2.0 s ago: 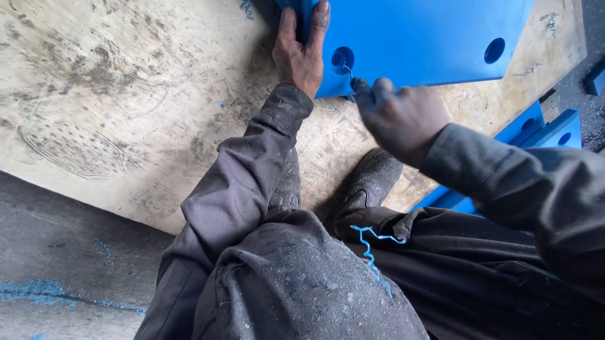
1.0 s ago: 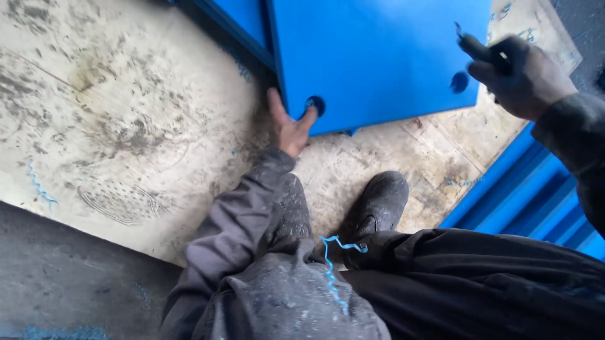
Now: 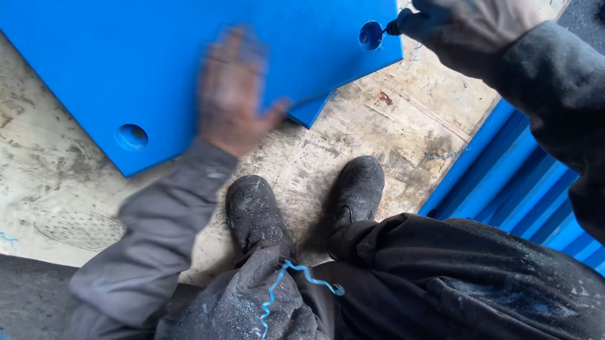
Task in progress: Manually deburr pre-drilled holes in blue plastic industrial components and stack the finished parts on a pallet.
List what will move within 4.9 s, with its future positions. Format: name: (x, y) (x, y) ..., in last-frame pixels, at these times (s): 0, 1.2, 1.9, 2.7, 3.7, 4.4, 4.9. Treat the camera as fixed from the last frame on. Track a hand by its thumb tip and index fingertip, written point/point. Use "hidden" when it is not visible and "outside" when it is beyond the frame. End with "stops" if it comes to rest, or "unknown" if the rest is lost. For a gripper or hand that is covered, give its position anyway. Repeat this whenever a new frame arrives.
dark-handled deburring tool: (399, 25) hidden hidden (476, 27) (449, 69) (338, 43) hidden
blue plastic plate with corner holes: (180, 52) (171, 66) (171, 66) (240, 41) (219, 47) (176, 67) (176, 67)
left hand: (273, 91)/(239, 34) (324, 81)/(329, 43) (324, 90)/(324, 63) (238, 130)/(190, 98) (290, 137)/(321, 111) (252, 101)/(270, 74) (240, 90)/(264, 66)
right hand: (409, 34)/(408, 13) (409, 54)/(407, 51) (375, 60)/(375, 56) (446, 42)/(460, 38) (447, 86)/(457, 65) (354, 34)/(370, 30) (339, 27)/(349, 15)

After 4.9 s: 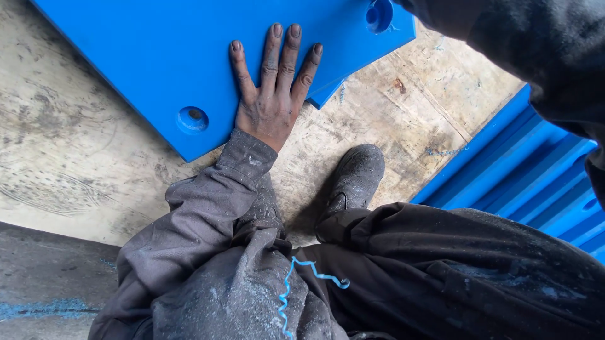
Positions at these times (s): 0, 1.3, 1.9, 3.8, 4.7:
dark-handled deburring tool: hidden (514, 5) (428, 88) hidden (523, 159)
blue plastic plate with corner holes: (208, 42) (214, 25) outside hidden hidden
blue plastic plate with corner holes: (324, 94) (324, 94) (324, 94) outside outside
left hand: (276, 75)/(314, 55) (295, 118)/(299, 84) (150, 162)/(120, 142) (350, 149)/(348, 94) (277, 197)/(268, 187)
right hand: (401, 24)/(415, 11) outside (398, 118)/(428, 71) unknown

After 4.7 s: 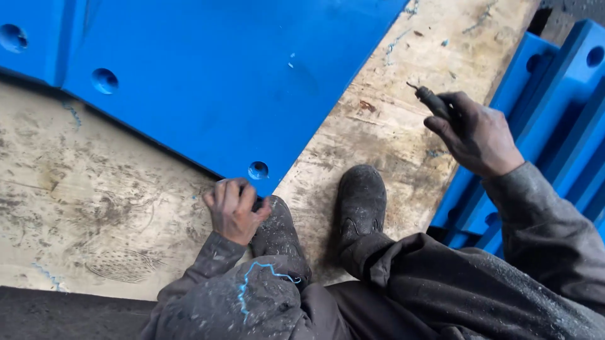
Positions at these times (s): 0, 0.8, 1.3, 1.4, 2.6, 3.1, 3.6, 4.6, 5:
dark-handled deburring tool: (435, 103) (287, 125) (264, 119) (264, 116) (286, 100) (86, 81) hidden hidden outside
blue plastic plate with corner holes: (227, 61) (272, 73) (268, 89) (267, 91) (260, 90) (210, 56) (210, 56) (210, 56) (239, 50)
left hand: (261, 194)/(249, 187) (237, 94)/(206, 106) (234, 95)/(214, 106) (232, 95)/(213, 106) (227, 91)/(212, 98) (243, 122)/(225, 96) (242, 113)/(218, 66) (253, 109)/(224, 64) (282, 161)/(274, 152)
right hand: (426, 121)/(438, 98) (296, 132)/(290, 116) (273, 117)/(268, 112) (276, 115)/(265, 111) (291, 102)/(291, 97) (103, 86)/(87, 64) (19, 139)/(24, 122) (108, 163)/(132, 158) (211, 8)/outside

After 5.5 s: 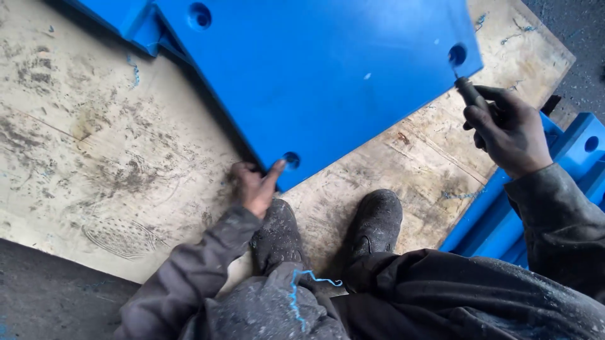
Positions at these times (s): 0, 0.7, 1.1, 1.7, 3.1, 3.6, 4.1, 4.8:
dark-handled deburring tool: (472, 96) (416, 133) (408, 118) (388, 135) hidden hidden outside (509, 61)
blue plastic plate with corner holes: (317, 57) (301, 99) (279, 3) (279, 3) (279, 3) (279, 3) (279, 3) (362, 53)
left hand: (279, 162)/(253, 161) (235, 149)/(179, 130) (333, 168)/(360, 141) (334, 149)/(357, 128) unknown
right hand: (473, 105)/(474, 85) (429, 143)/(422, 127) (434, 122)/(411, 113) (401, 139)/(398, 135) outside unknown

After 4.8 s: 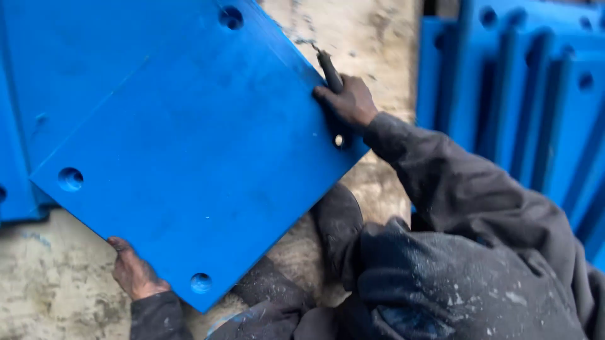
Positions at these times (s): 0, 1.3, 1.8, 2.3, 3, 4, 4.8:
dark-handled deburring tool: (330, 72) hidden (407, 163) (345, 162) (293, 161) (291, 175) (290, 155)
blue plastic plate with corner holes: (11, 161) outside (16, 206) (191, 204) (211, 205) (211, 205) (239, 201)
left hand: (117, 242)/(132, 234) (93, 217)/(52, 216) (144, 182)/(103, 174) (294, 215)/(288, 193) (273, 202)/(275, 179) (271, 198)/(274, 178) (208, 254)/(208, 256)

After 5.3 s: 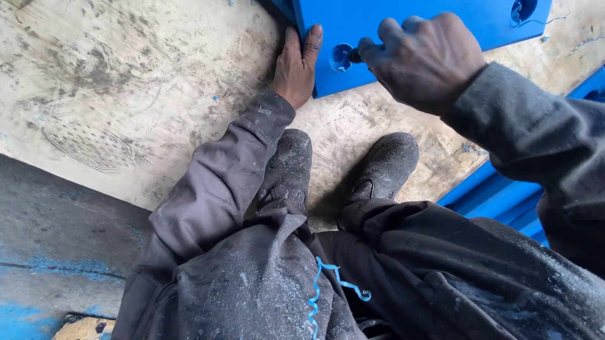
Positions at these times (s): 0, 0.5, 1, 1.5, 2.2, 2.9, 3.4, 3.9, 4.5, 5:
dark-handled deburring tool: (357, 56) (367, 47) (346, 76) (390, 89) (534, 20) (565, 50) (517, 5) (461, 76) (422, 4) (403, 53)
blue plastic plate with corner holes: (406, 24) (402, 25) (407, 36) (409, 28) outside outside outside outside outside outside
left hand: (318, 36)/(304, 29) (317, 32)/(315, 36) (328, 37)/(320, 60) (325, 38)/(331, 50) (165, 44)/(129, 14) (361, 125)/(374, 55) (242, 100)/(270, 63) (342, 77)/outside (350, 59)/outside unknown
right hand: (373, 60)/(366, 41) (375, 62)/(385, 40) (361, 85)/(358, 71) (378, 83)/(388, 80) (511, 41)/(543, 24) (527, 58)/(535, 55) (485, 16)/(514, 2) (460, 89)/(477, 64) (433, 13)/(446, 13) (402, 65)/(410, 48)

